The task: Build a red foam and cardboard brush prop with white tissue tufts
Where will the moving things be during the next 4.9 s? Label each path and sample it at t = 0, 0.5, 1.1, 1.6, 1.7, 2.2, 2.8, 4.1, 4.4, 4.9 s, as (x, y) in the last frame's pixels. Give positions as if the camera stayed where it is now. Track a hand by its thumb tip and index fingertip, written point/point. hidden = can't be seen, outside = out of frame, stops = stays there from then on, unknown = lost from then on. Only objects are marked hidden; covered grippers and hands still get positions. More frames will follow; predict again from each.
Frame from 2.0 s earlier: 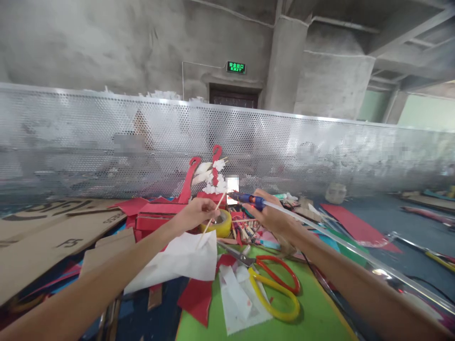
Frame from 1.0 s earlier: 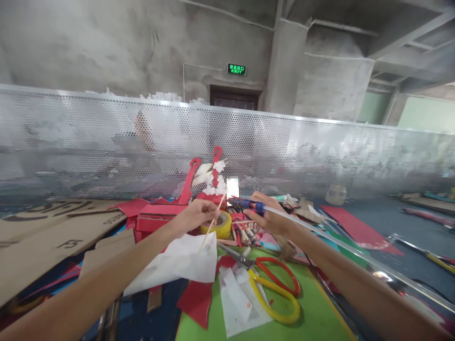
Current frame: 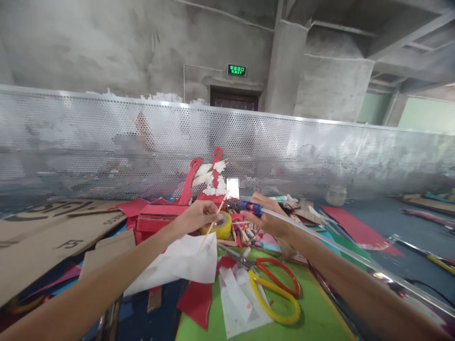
blue hot glue gun: (251, 207) (248, 210) (249, 211) (250, 209) (250, 209) (251, 207) (256, 202) (266, 189) (260, 194) (257, 198)
left hand: (224, 216)/(215, 218) (224, 216)/(214, 217) (224, 215)/(213, 215) (224, 213)/(217, 216) (225, 212)/(218, 216) (224, 211)/(222, 215) (224, 210)/(225, 215) (222, 209)/(222, 216) stops
right hand: (244, 212)/(253, 214) (241, 215)/(250, 217) (242, 215)/(249, 216) (243, 212)/(252, 215) (243, 212)/(252, 215) (245, 211)/(254, 213) (249, 204)/(256, 209) (255, 191)/(259, 204) (250, 198)/(254, 205) (249, 201)/(257, 207)

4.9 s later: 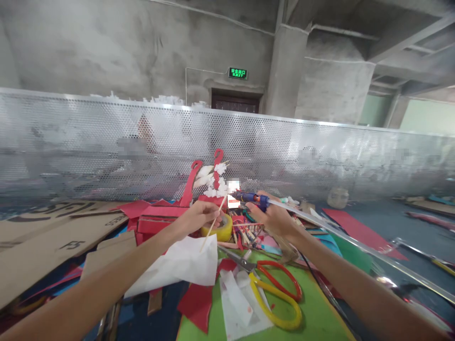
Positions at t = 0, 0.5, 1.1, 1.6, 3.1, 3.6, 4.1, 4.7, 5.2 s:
blue hot glue gun: (257, 200) (255, 202) (249, 211) (248, 212) (272, 207) (281, 214) (279, 214) hidden hidden
thin wooden stick: (216, 217) (213, 221) (215, 217) (214, 216) (210, 218) (218, 217) (217, 217) (235, 227) (243, 225)
left hand: (224, 213)/(222, 217) (223, 213)/(219, 217) (224, 214)/(217, 217) (224, 216)/(214, 216) (221, 211)/(219, 216) (224, 215)/(219, 223) (223, 215)/(217, 222) (221, 225)/(219, 223) (196, 247)/(200, 241)
right hand: (250, 203)/(258, 209) (246, 207)/(253, 211) (241, 214)/(250, 216) (241, 215)/(250, 217) (270, 223)/(275, 216) (279, 233)/(298, 230) (268, 234)/(288, 228) (229, 227)/(234, 233) (240, 226)/(245, 236)

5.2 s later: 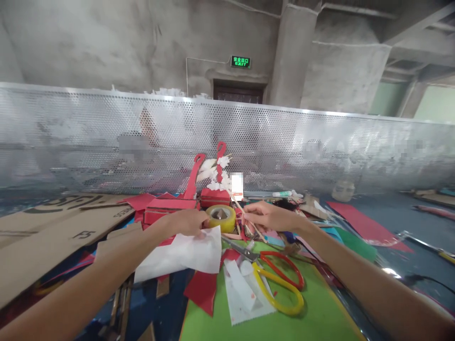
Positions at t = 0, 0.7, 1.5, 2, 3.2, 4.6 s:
thin wooden stick: (246, 216) (241, 214) (240, 213) (246, 210) hidden (266, 218)
white tissue sheet: (198, 250) (209, 204) (213, 202) (217, 199) (230, 202) (244, 212)
left hand: (200, 237)/(204, 231) (210, 185)/(206, 192) (214, 179)/(217, 192) (206, 198)/(220, 187) (213, 222)/(234, 201) (196, 244)/(248, 179)
right hand: (242, 217)/(248, 227) (246, 224)/(252, 230) (246, 221)/(252, 228) (248, 216)/(257, 223) (252, 218)/(239, 191) (270, 227)/(262, 224)

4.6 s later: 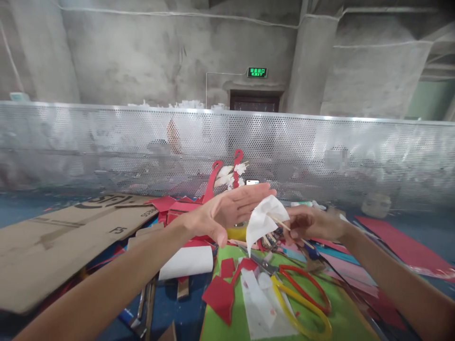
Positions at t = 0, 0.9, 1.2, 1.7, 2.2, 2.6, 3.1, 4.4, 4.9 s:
thin wooden stick: (288, 228) (292, 231) (289, 231) (290, 234) (287, 233) (283, 235) (267, 230) hidden hidden
white tissue sheet: (264, 221) (265, 221) (264, 223) (264, 225) (260, 226) (251, 226) (247, 224) (254, 231) (253, 224)
left hand: (226, 247)/(272, 188) (252, 225)/(216, 219) (256, 269)/(221, 244) (259, 273)/(226, 249) (242, 210)/(226, 211) (234, 212)/(243, 204) (251, 219)/(250, 224) (247, 230)/(260, 231) (220, 258)/(225, 243)
right hand: (292, 239)/(284, 234) (292, 239)/(283, 234) (293, 240)/(283, 237) (293, 241)/(278, 237) (293, 242)/(280, 238) (286, 242)/(264, 231) (268, 238)/(252, 222) (253, 231)/(250, 235) (254, 232)/(250, 227)

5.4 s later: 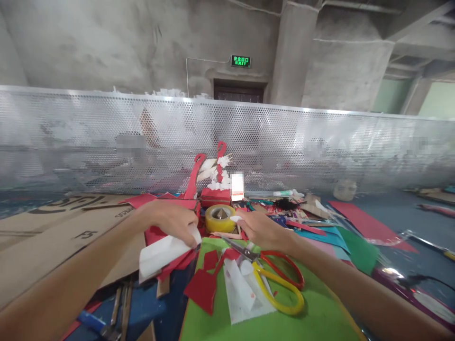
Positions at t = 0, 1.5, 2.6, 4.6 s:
folded white tissue: (168, 252) (221, 200) (178, 240) (178, 240)
white tissue sheet: hidden (251, 191) (232, 231) (231, 225)
left hand: (195, 242)/(194, 232) (228, 190)/(230, 188) (224, 233)/(227, 225) (234, 218)/(243, 218)
right hand: (241, 222)/(238, 226) (261, 191)/(259, 189) (243, 217)/(241, 219) (240, 228)/(229, 203)

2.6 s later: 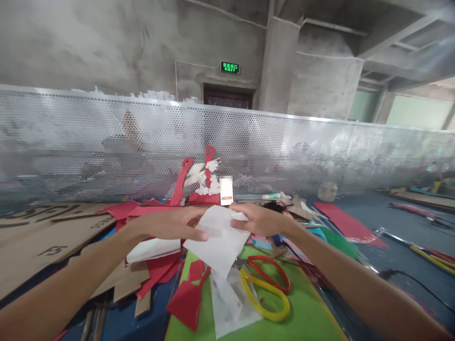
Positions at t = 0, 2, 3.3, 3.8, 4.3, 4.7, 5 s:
white tissue sheet: (218, 239) (218, 232) (210, 218) (213, 226) (210, 226) (217, 217) (218, 218)
left hand: (210, 241)/(214, 233) (221, 224)/(230, 224) (204, 216)/(208, 211) (209, 217)/(214, 214) unknown
right hand: (229, 224)/(228, 225) (226, 235)/(216, 209) (220, 221)/(217, 214) (221, 226)/(221, 210) (224, 230)/(218, 209) (224, 220)/(226, 201) (221, 223)/(221, 204)

